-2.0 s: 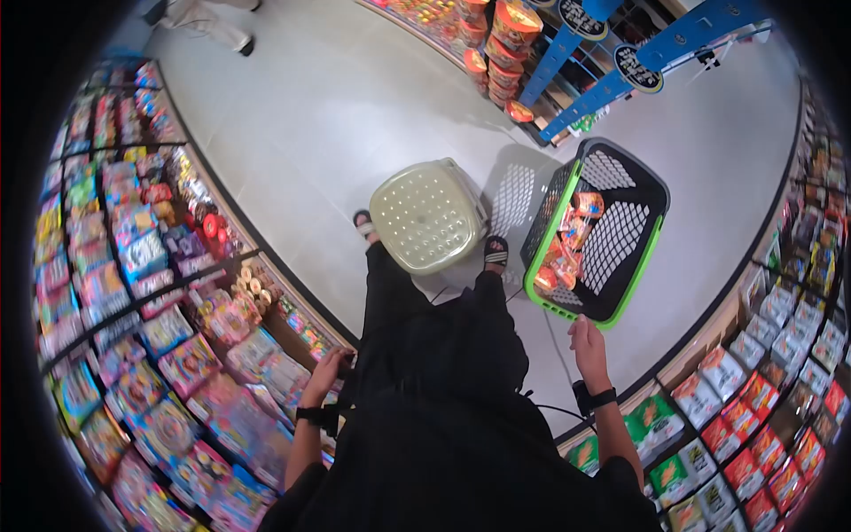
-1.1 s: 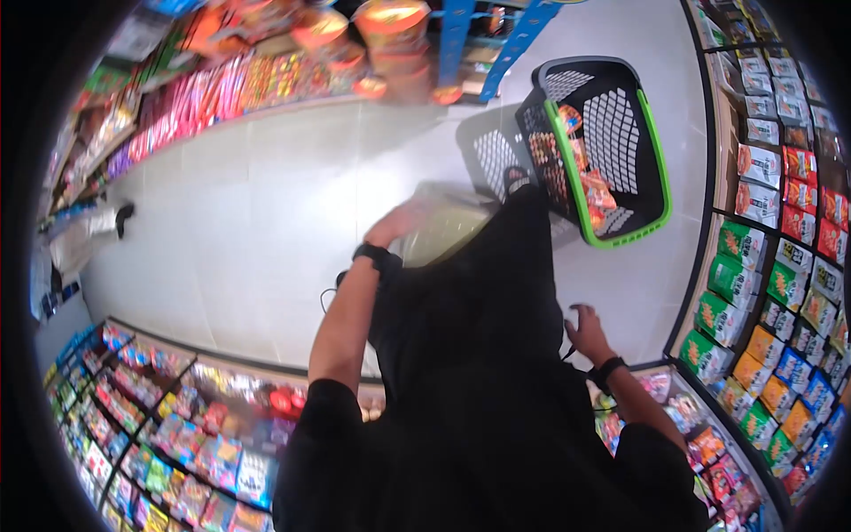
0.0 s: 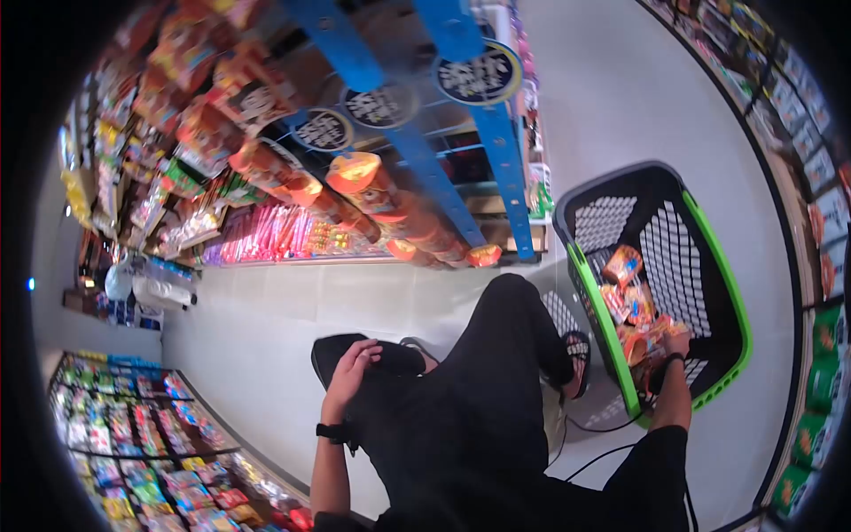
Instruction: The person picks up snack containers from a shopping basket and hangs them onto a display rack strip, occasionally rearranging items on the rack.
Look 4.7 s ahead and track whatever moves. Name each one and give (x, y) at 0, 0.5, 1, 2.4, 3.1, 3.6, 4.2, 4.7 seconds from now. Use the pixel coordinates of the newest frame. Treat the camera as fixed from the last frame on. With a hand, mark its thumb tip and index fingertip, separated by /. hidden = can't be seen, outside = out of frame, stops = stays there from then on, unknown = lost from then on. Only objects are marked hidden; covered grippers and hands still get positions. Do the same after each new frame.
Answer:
yellow-orange bear snack container: (648, 342) (716, 253) (572, 336) (357, 311) (382, 281) (422, 272) (353, 167) (322, 104)
left hand: (366, 350)/(375, 340) (203, 288)/(207, 273) (354, 316)/(355, 297) (350, 370)/(356, 317) (360, 330)/(352, 303) (390, 313)/(380, 275) (348, 219)/(329, 181) (342, 143)/(330, 116)
right hand: (663, 332)/(683, 332) (720, 277)/(749, 256) (605, 358)/(624, 325) (377, 359)/(391, 317) (403, 321)/(407, 290) (429, 311)/(441, 289) (385, 206)/(416, 168) (393, 122)/(423, 90)

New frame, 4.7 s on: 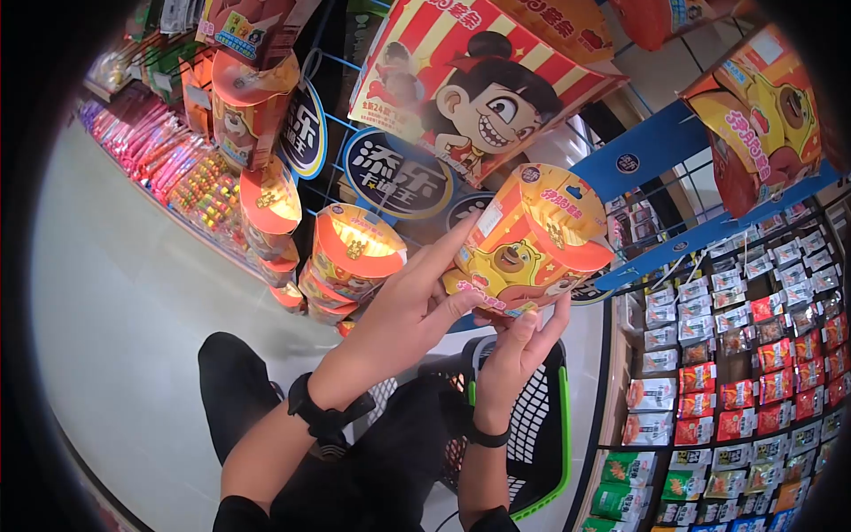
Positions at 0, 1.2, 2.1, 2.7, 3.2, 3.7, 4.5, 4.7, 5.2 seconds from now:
yellow-orange bear snack container: (529, 242) (560, 307) (563, 333) (554, 389) (560, 421) (546, 391) (514, 396) (508, 396) (465, 327)
blue hanging display strip: (638, 157) (590, 179) (595, 164) (595, 190) (589, 207) (603, 216) (587, 217) (580, 213) (500, 176)
left hand: (482, 296)/(469, 216) (517, 249)/(545, 199) (560, 241)/(557, 183) (589, 278)/(581, 237) (591, 336)/(622, 265) (570, 371)/(632, 315) (569, 419)/(628, 322) (561, 425)/(616, 323) (435, 368)/(472, 328)
right hand: (536, 313)/(561, 287) (573, 381)/(579, 344) (583, 406)/(590, 369) (566, 451)/(570, 415) (571, 478)/(572, 439) (564, 469)/(576, 419) (554, 475)/(563, 420) (554, 471)/(561, 415) (514, 431)/(537, 382)

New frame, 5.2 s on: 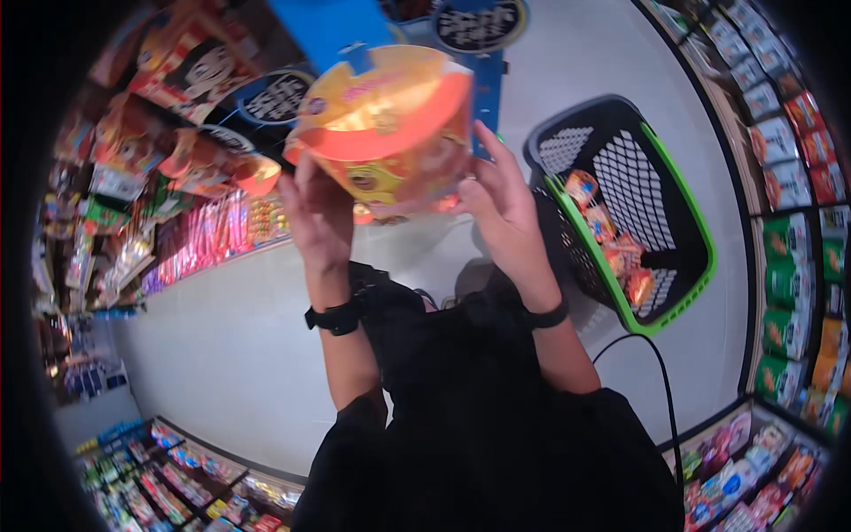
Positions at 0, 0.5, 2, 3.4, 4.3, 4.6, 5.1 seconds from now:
yellow-orange bear snack container: (388, 130) (384, 69) stops
red-striped cartoon snack container: hidden hidden (476, 306) (458, 240) (440, 215) (439, 199) (439, 199)
blue hanging display strip: (339, 27) (412, 143) (412, 143) (438, 129) (423, 144) (432, 163) (443, 189)
left hand: (284, 179)/(329, 133) (394, 210)/(397, 194) (464, 344)/(456, 293) (405, 199)/(420, 192) (404, 202)/(413, 193) (401, 195)/(407, 189) (425, 234)/(433, 229)
right hand: (460, 185)/(479, 127) (660, 148)/(667, 149) (465, 292)/(459, 286) (460, 274)/(465, 233) (535, 211)/(542, 187) (649, 200)/(647, 198) (625, 276)/(637, 274)

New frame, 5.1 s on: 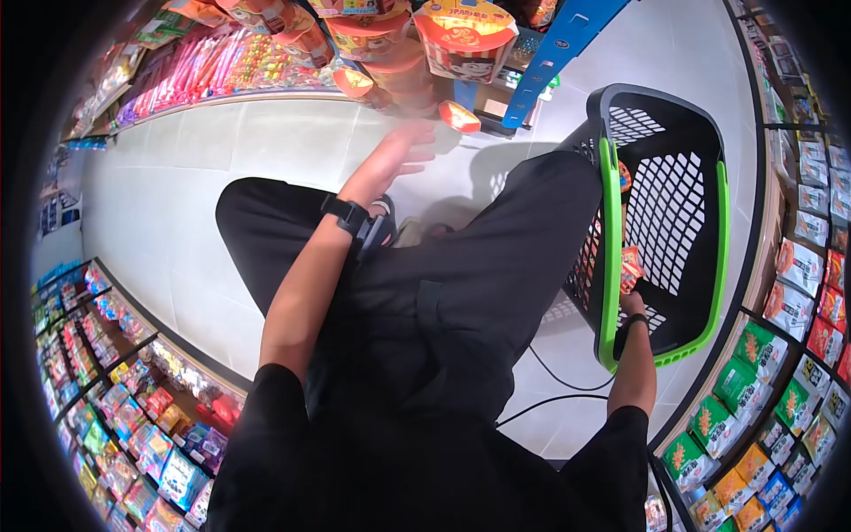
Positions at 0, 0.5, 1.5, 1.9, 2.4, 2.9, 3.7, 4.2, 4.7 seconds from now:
yellow-orange bear snack container: hidden hidden (685, 222) (574, 260) (433, 270) (415, 281) (371, 305) (393, 233) (406, 216)
blue hanging display strip: (465, 93) (465, 93) (470, 143) (419, 189) (395, 176) (384, 197) (400, 183) (421, 1) (391, 15)
left hand: (418, 128)/(432, 128) (425, 142)/(435, 140) (460, 120)/(462, 115) (403, 141)/(419, 131) (375, 150)/(399, 137) (377, 169)/(393, 135) (380, 161)/(395, 124) (382, 152)/(415, 132) (378, 166)/(408, 156)
right hand: (614, 293)/(625, 297) (604, 275)/(617, 276) (706, 251)/(705, 249) (639, 256)/(628, 226) (408, 210)/(394, 178) (420, 232)/(414, 217) (380, 310)/(397, 254) (408, 240)/(412, 211) (418, 222)/(426, 194)

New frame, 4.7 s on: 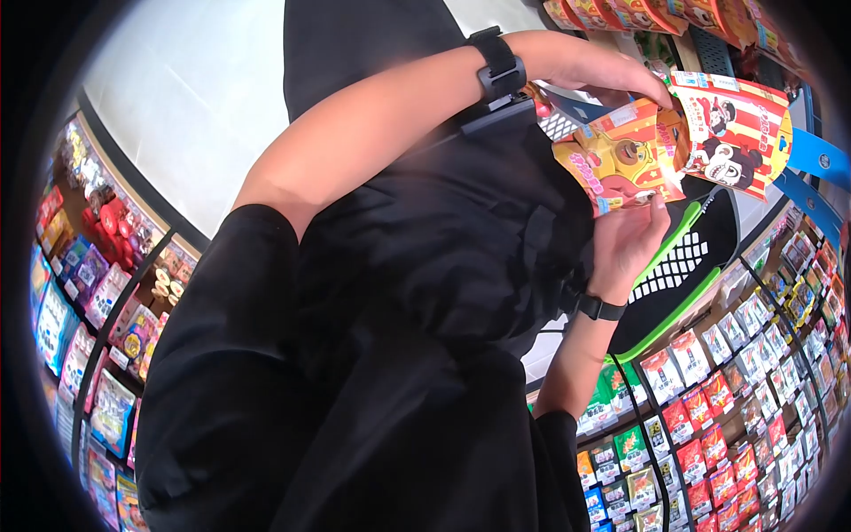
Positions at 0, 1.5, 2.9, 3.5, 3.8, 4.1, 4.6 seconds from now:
red-striped cartoon snack container: (731, 130) (731, 130) (743, 121) (743, 117) (746, 115) (750, 115) (753, 113)
yellow-orange bear snack container: (625, 157) (631, 98) (652, 117) (650, 120) (649, 124) stops
blue hanging display strip: (818, 157) (817, 140) (811, 128) stops
left hand: (664, 110)/(666, 119) (630, 115)/(639, 85) (636, 130)/(648, 92) (637, 137)/(648, 98) (636, 140)/(647, 101) stops
right hand: (663, 197)/(653, 161) (726, 144)/(768, 202) (740, 115)/(808, 153) (745, 113)/(795, 135) (745, 108)/(791, 117) stops

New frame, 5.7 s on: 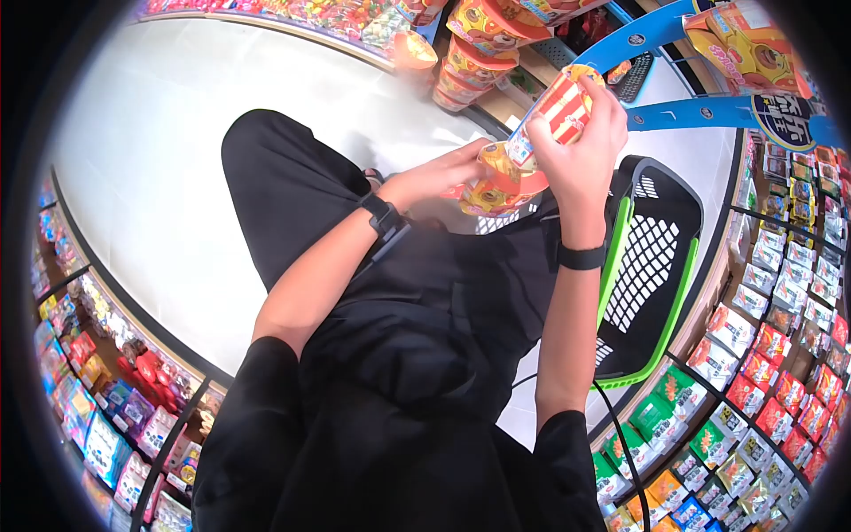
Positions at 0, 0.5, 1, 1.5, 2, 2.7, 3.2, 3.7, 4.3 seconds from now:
yellow-orange bear snack container: (747, 51) (747, 51) (747, 51) (747, 51) (747, 51) (726, 20) (758, 49) (748, 51) hidden
red-striped cartoon snack container: (558, 113) (616, 183) (609, 155) (581, 149) (566, 139) (587, 89) stops
yellow-orange bear snack container: (496, 182) (533, 110) stops
blue hanging display strip: (636, 39) (625, 96) (656, 102) (659, 94) (642, 83) (682, 84) (720, 102) hidden hidden
left hand: (498, 170)/(507, 147) (585, 133)/(587, 124) (617, 117)/(616, 122) (602, 85)/(618, 120) (584, 130)/(602, 104) (701, 33)/(693, 59) unknown
right hand: (540, 117)/(584, 79) (638, 197)/(687, 182) (601, 181)/(687, 172) (567, 172)/(666, 159) (614, 194)/(664, 171) (791, 117)/(781, 85) (806, 171)/(789, 133) (802, 193)/(787, 154) (737, 263)/(729, 247)

